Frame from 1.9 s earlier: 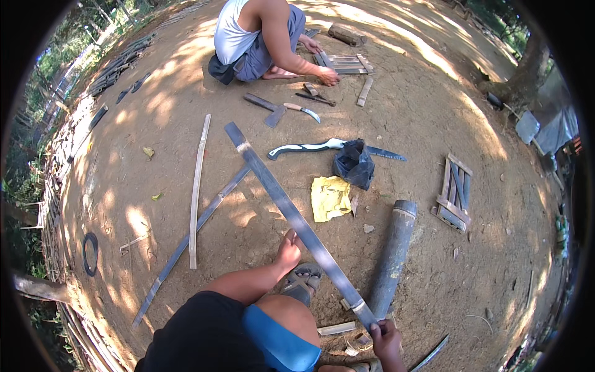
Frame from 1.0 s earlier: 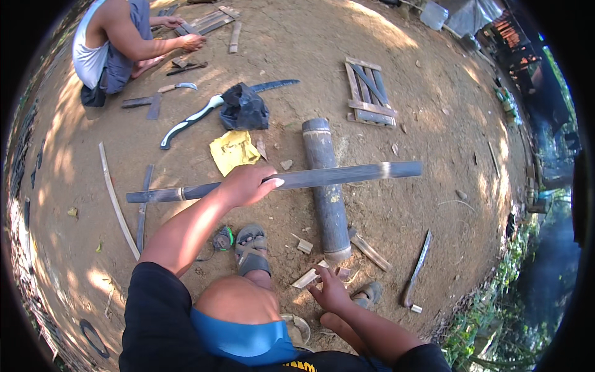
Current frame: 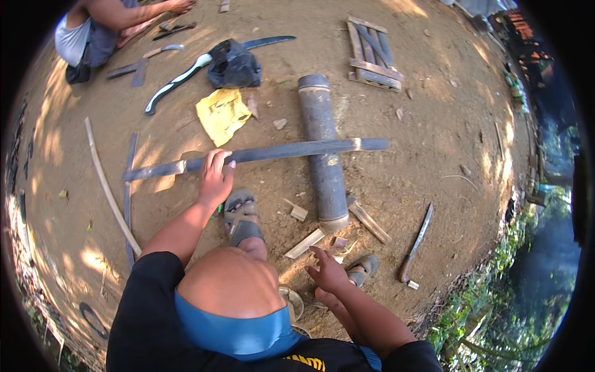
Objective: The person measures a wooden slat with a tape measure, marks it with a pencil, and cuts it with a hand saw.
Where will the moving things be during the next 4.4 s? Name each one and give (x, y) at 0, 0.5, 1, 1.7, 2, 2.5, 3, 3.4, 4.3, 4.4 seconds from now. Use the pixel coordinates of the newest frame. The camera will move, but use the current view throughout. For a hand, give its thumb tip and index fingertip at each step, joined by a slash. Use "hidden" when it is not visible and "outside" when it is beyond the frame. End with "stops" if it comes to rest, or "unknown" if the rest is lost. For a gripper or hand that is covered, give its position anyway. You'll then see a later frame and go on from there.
long dark bamboo slat: (258, 153) (272, 165) stops
green tape measure: (218, 209) (215, 202) (216, 205) (287, 230) (252, 181) (222, 157) (221, 162) (219, 166) (250, 173) (250, 175)
left hand: (234, 164)/(230, 153) (230, 211)/(207, 194) (213, 198)/(220, 193) (285, 244)/(295, 228) (254, 198)/(261, 177) (225, 167)/(232, 150) (223, 169)/(228, 154) (221, 171)/(228, 155) (255, 175)/(261, 159) (254, 175)/(260, 159)
right hand: (307, 269)/(313, 248) (333, 279)/(342, 261) (311, 281)/(320, 266) (297, 233)/(300, 228) (356, 170)/(359, 165) (395, 149)/(397, 148) (387, 143)/(387, 143) (386, 144)/(386, 143) (411, 147)/(411, 146) (411, 147)/(411, 146)

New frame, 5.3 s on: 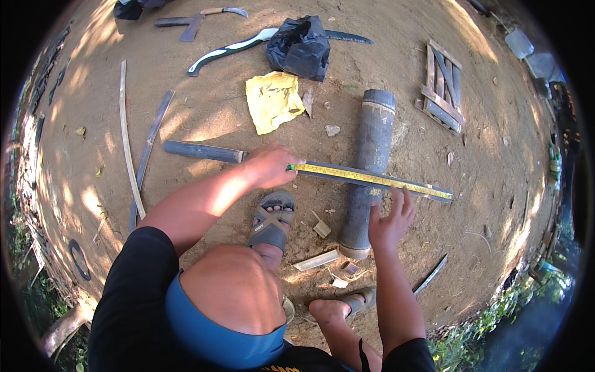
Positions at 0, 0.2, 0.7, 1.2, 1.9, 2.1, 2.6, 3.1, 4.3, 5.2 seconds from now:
green tape measure: (291, 167) (290, 167) (292, 166) (299, 166) (290, 165) (283, 159) (279, 162) (279, 162) (279, 162) (303, 167)
hand saw with black and white handle: (271, 33) (271, 33) (271, 33) (271, 33) (271, 33) (271, 33) (271, 33) (269, 38) (352, 140) (338, 134)
left hand: (291, 173)/(299, 163) (291, 174)/(299, 163) (293, 173)/(299, 161) (295, 174)/(305, 163) (298, 176)/(301, 157) (299, 163)/(295, 145) (233, 72)/(225, 59) (236, 66)/(229, 51) (331, 179)/(326, 189) (302, 171)/(311, 152)
right hand: (376, 203)/(395, 185) (331, 205)/(338, 175) (329, 203)/(332, 169) (326, 207)/(331, 169) (325, 208)/(332, 170) (325, 208)/(332, 170) (324, 211)/(333, 173) (326, 211)/(328, 178) (326, 202)/(330, 171) (326, 205)/(329, 168)

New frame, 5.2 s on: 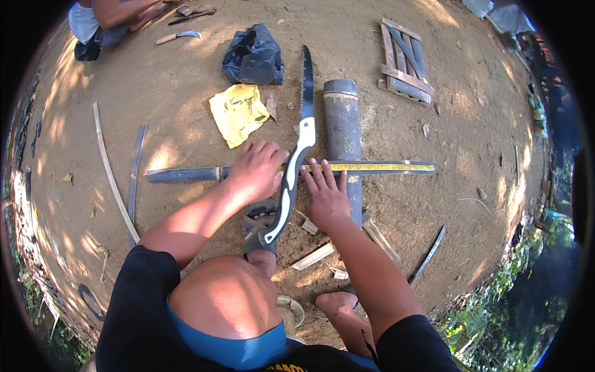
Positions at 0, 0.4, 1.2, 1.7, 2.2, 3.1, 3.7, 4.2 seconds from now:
hand saw with black and white handle: (307, 132) (307, 132) (307, 132) (307, 132) (310, 134) (333, 250) stops
left hand: (278, 174)/(282, 154) (276, 175)/(277, 168) stops
right hand: (310, 203)/(305, 166) (310, 199)/(305, 165) (307, 198)/(304, 165) (305, 195)/(307, 166) (288, 194)/(298, 186) (330, 320)/(346, 296) stops

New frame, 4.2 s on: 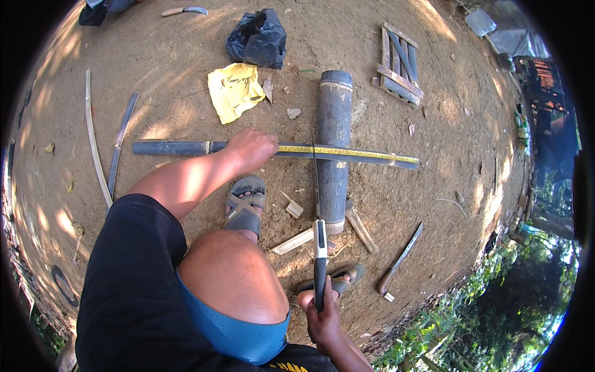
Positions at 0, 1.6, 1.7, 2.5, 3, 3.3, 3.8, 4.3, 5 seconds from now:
green tape measure: (275, 148) (251, 176) (224, 184) hidden hidden hidden hidden hidden hidden
hand saw with black and white handle: (320, 227) (320, 226) (319, 226) (318, 228) (312, 229) (312, 226) (310, 205) (311, 208) (323, 196)
left hand: (264, 150)/(266, 152) (243, 178)/(243, 177) (220, 188)/(220, 186) (304, 147)/(295, 143) (304, 151)/(290, 151) (304, 151)/(290, 151) (302, 152)/(290, 151) (304, 152)/(292, 152) (290, 160)/(284, 145)
right hand: (314, 305)/(330, 278) (313, 304)/(330, 276) (313, 302)/(330, 275) (309, 300)/(328, 273) (306, 294)/(321, 269) (303, 288)/(318, 263) (302, 269)/(315, 247) (302, 264)/(315, 241) (307, 259)/(322, 240)

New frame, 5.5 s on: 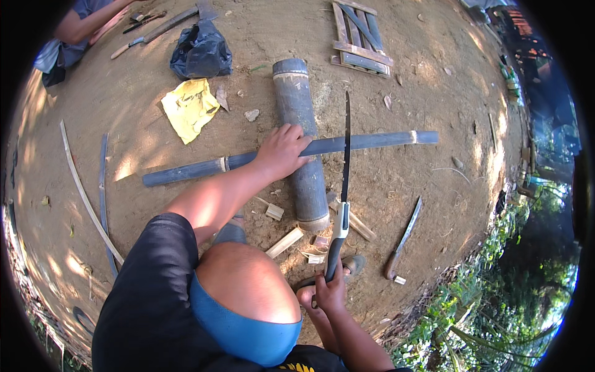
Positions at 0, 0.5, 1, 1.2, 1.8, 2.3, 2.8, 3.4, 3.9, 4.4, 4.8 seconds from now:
hand saw with black and white handle: (344, 209) (344, 207) (349, 195) (344, 197) (338, 203) (337, 193) (338, 199) (333, 188) (338, 200) (335, 176) (335, 172)
left hand: (306, 161)/(307, 139) (280, 134)/(265, 113) (299, 135)/(267, 113) (305, 143)/(273, 111) (306, 147)/(275, 115) stops
right hand: (318, 273)/(336, 253) (326, 266)/(342, 248) (337, 249)/(349, 234) (337, 248)/(348, 234) (336, 249)/(343, 234) (335, 243)/(343, 229) (336, 245)/(345, 230) (333, 239)/(342, 223) (335, 245)/(343, 232) (332, 233)/(341, 218) (333, 230)/(342, 217)

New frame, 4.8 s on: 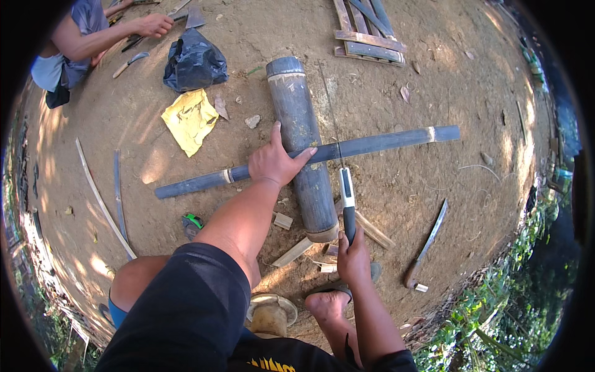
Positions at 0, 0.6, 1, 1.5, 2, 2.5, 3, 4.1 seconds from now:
hand saw with black and white handle: (346, 177) (348, 197) (346, 186) (353, 213) (360, 243) (356, 229) (350, 188) (358, 242)
right hand: (343, 241)/(354, 226) (345, 252)/(356, 237) (343, 245)/(353, 232) (347, 261)/(358, 249) (351, 274)/(361, 261) (350, 270)/(360, 258) (346, 250)/(356, 242) (349, 278)/(359, 268)

